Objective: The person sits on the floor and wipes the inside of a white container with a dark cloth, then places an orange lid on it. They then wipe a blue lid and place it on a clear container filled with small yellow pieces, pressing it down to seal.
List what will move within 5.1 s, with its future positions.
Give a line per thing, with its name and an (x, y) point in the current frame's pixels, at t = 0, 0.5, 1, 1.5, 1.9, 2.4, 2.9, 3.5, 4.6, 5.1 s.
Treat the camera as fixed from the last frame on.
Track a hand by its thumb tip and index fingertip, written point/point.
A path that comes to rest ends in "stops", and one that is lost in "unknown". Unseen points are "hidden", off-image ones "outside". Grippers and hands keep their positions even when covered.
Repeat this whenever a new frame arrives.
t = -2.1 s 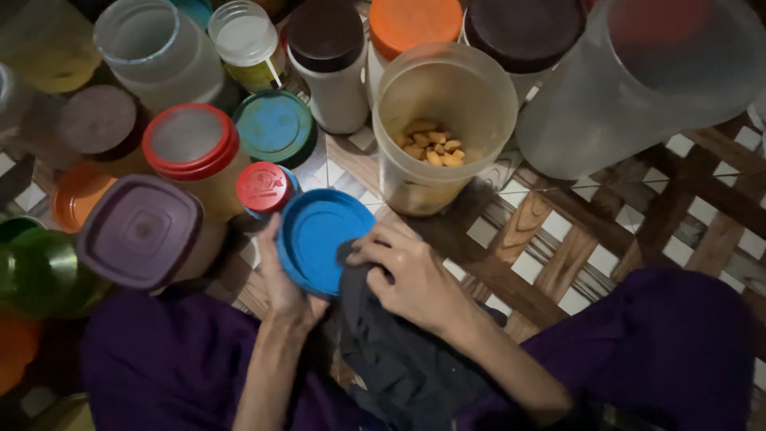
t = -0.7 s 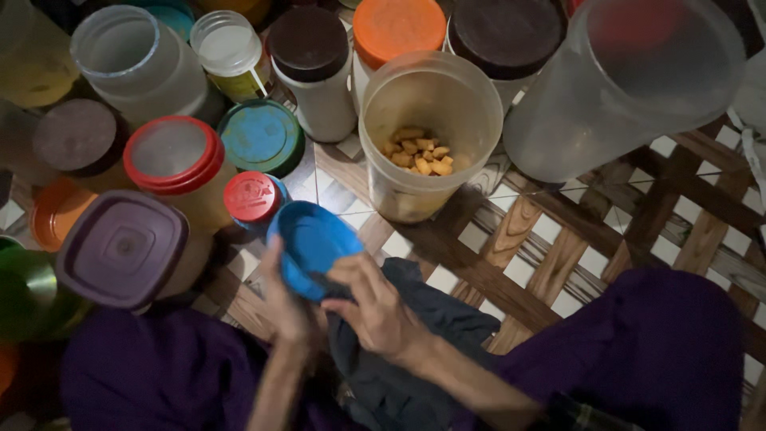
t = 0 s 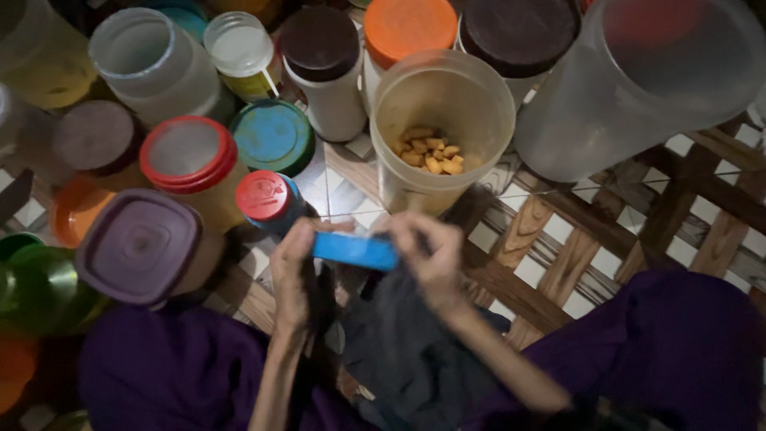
round blue lid: (354, 250) (343, 275) (333, 243) (329, 238) (354, 255) (356, 259) (347, 248) (348, 253) (368, 266) (370, 274)
left hand: (313, 229)/(324, 240) (333, 244)/(362, 251) (278, 229)/(317, 220) (267, 229)/(308, 215) (300, 228)/(330, 227) (308, 231)/(339, 227) (291, 225)/(322, 222) (292, 227)/(322, 222) (338, 245)/(360, 248) (381, 285)/(373, 275)
right hand: (389, 224)/(386, 241) (370, 237)/(361, 212) (376, 248)/(343, 215) (361, 267)/(331, 259) (356, 282)/(321, 258) (382, 255)/(352, 226) (389, 241)/(362, 219) (388, 242)/(356, 224) (356, 255)/(344, 225) (392, 204)/(396, 217)

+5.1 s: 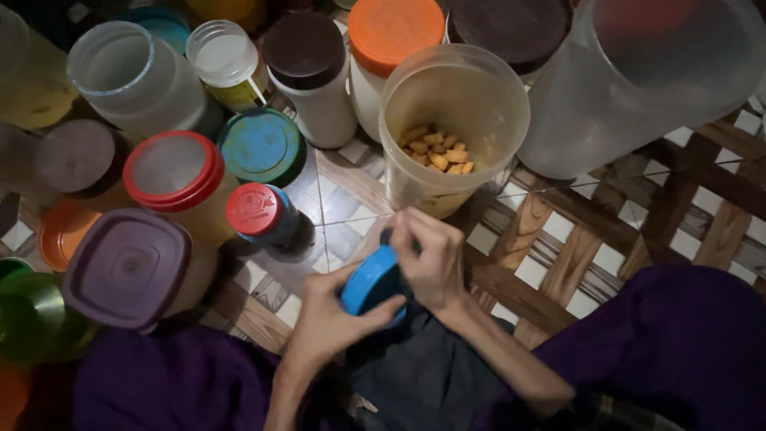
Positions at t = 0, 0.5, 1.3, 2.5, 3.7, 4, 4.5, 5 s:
round blue lid: (373, 285) (369, 275) (361, 283) (351, 295) (383, 272) (372, 278) (344, 236) (352, 248)
dark grey cloth: (421, 362) (424, 347) (419, 358) (426, 335) (432, 332) (425, 329) (413, 330) (408, 330)
left hand: (386, 296)/(377, 285) (379, 286)/(358, 285) (379, 286)/(350, 278) (379, 294)/(362, 274) (386, 266)/(378, 262) (347, 250)/(369, 237) (288, 245)/(317, 231) (296, 240)/(326, 222)
right hand: (394, 214)/(399, 226) (413, 210)/(399, 225) (384, 239)/(387, 250) (355, 252)/(370, 260) (418, 193)/(410, 224) (366, 229)/(369, 202) (350, 287)/(330, 267) (375, 243)/(356, 208)

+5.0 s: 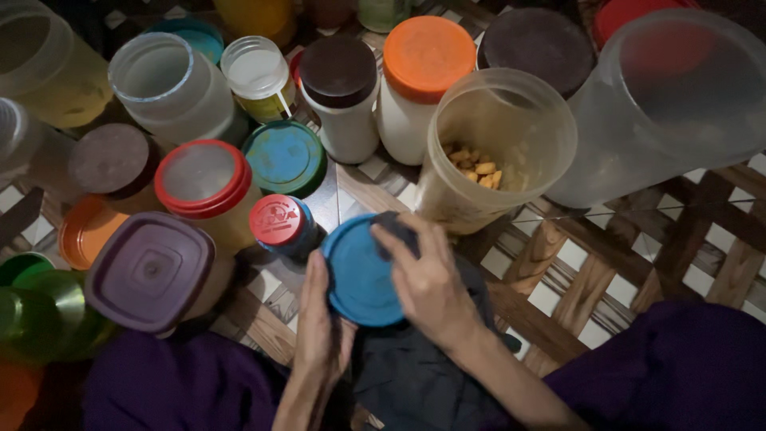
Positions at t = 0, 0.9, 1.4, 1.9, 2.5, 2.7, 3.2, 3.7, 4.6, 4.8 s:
round blue lid: (367, 271) (374, 303) (357, 273) (366, 283) (339, 260) (349, 277) (346, 269) (347, 270) (346, 262) (353, 277)
dark grey cloth: (421, 359) (425, 349) (435, 345) (425, 358) (446, 349) (449, 349) stops
left hand: (313, 259)/(343, 242) (349, 275)/(371, 278) (319, 266)/(362, 255) (321, 258)/(362, 239) (318, 278)/(317, 228) (292, 249)/(337, 247) (310, 268)/(344, 259) (312, 265)/(323, 223) (341, 277)/(319, 222) (299, 256)/(329, 226)
right hand: (392, 268)/(376, 232) (405, 274)/(395, 256) (360, 293)/(352, 259) (402, 274)/(382, 249) (337, 325)/(341, 277) (338, 341)/(337, 316) (341, 324)/(346, 299) (342, 329)/(350, 301) (347, 324)/(352, 300) (337, 340)/(344, 318)

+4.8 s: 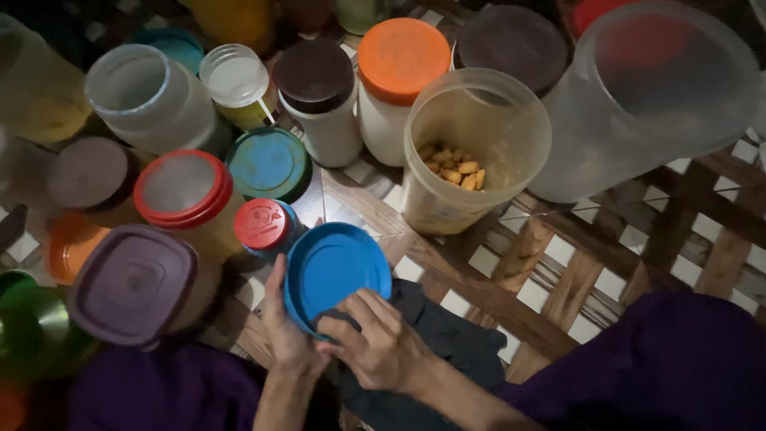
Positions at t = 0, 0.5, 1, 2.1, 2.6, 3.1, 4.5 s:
round blue lid: (337, 279) (348, 273) (323, 266) (335, 271) (372, 304) (343, 277) (334, 270)
dark grey cloth: (437, 347) (435, 347) (403, 376) (405, 371) (406, 360) (398, 375) (398, 374)
left hand: (280, 261)/(312, 230) (293, 264)/(335, 239) (254, 258)/(308, 232) (271, 253)/(331, 241) (335, 273)/(375, 281) (283, 254)/(336, 233) (278, 261)/(318, 238)
right hand: (322, 344)/(328, 320) (325, 339)/(332, 318) (349, 307)/(342, 291) (334, 316)/(325, 296) (377, 270)/(384, 253) (367, 333)/(359, 322) (362, 290)/(353, 276)

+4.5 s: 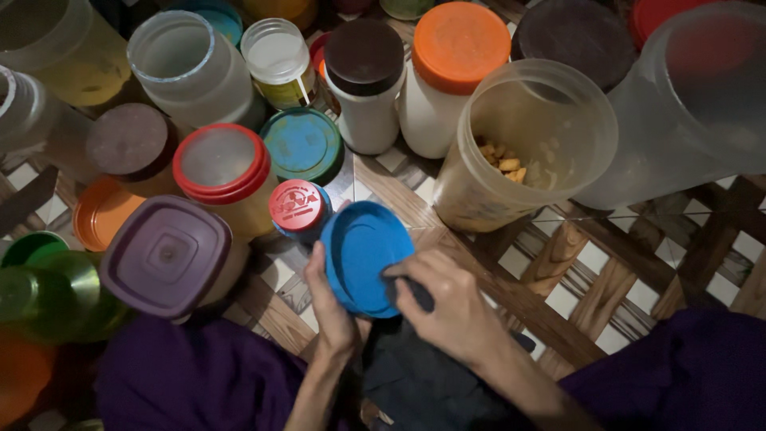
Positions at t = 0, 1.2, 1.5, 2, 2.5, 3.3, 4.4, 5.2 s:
round blue lid: (369, 259) (382, 270) (414, 276) (393, 244) (393, 257) (325, 279) stops
dark grey cloth: (431, 371) (433, 370) (447, 346) (466, 333) (489, 287) (577, 245) (514, 288) (559, 292)
clear container with yellow pieces: (522, 145) (522, 145) (522, 145) (522, 145) (522, 145) (439, 188) (432, 221) (468, 241)
left hand: (313, 245)/(352, 224) (335, 246)/(376, 235) (392, 262)/(385, 275) (350, 246)/(360, 229) (407, 252)/(389, 221) (513, 211)/(464, 227) (431, 225)/(406, 258) (505, 284)/(454, 312)
right hand: (399, 282)/(390, 267) (405, 293)/(414, 286) (488, 215)/(463, 222) (403, 274)/(378, 246) (488, 194)/(514, 142) (675, 142)/(691, 101) (476, 144)/(459, 154) (472, 137)/(444, 167)

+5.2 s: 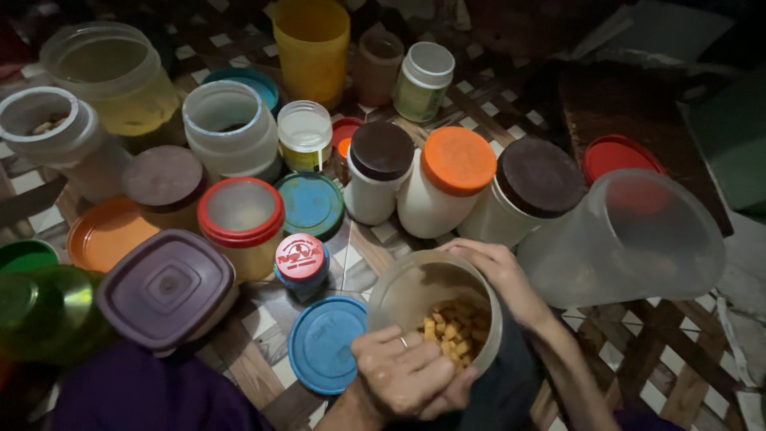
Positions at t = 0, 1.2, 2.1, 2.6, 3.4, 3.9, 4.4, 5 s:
dark grey cloth: (505, 377) (412, 399) (469, 382) (421, 386) (442, 379) (421, 371) (433, 365) (447, 358)
clear container with yellow pieces: (437, 321) (447, 304) (433, 288) (404, 267) (419, 273) (409, 265) (389, 287) (407, 276)
left hand: (466, 365)/(424, 383) (417, 265)/(422, 276) (461, 329)/(436, 336) (433, 297)/(423, 299) (450, 320)/(433, 302) (436, 290)/(426, 299) (414, 248)/(411, 273) (458, 277)/(434, 297)
right hand: (454, 242)/(429, 258) (433, 263)/(422, 246) (487, 248)/(466, 253) (465, 255)/(456, 229) (477, 240)/(452, 227) (464, 234)/(446, 213) (410, 271)/(415, 236) (465, 234)/(436, 227)

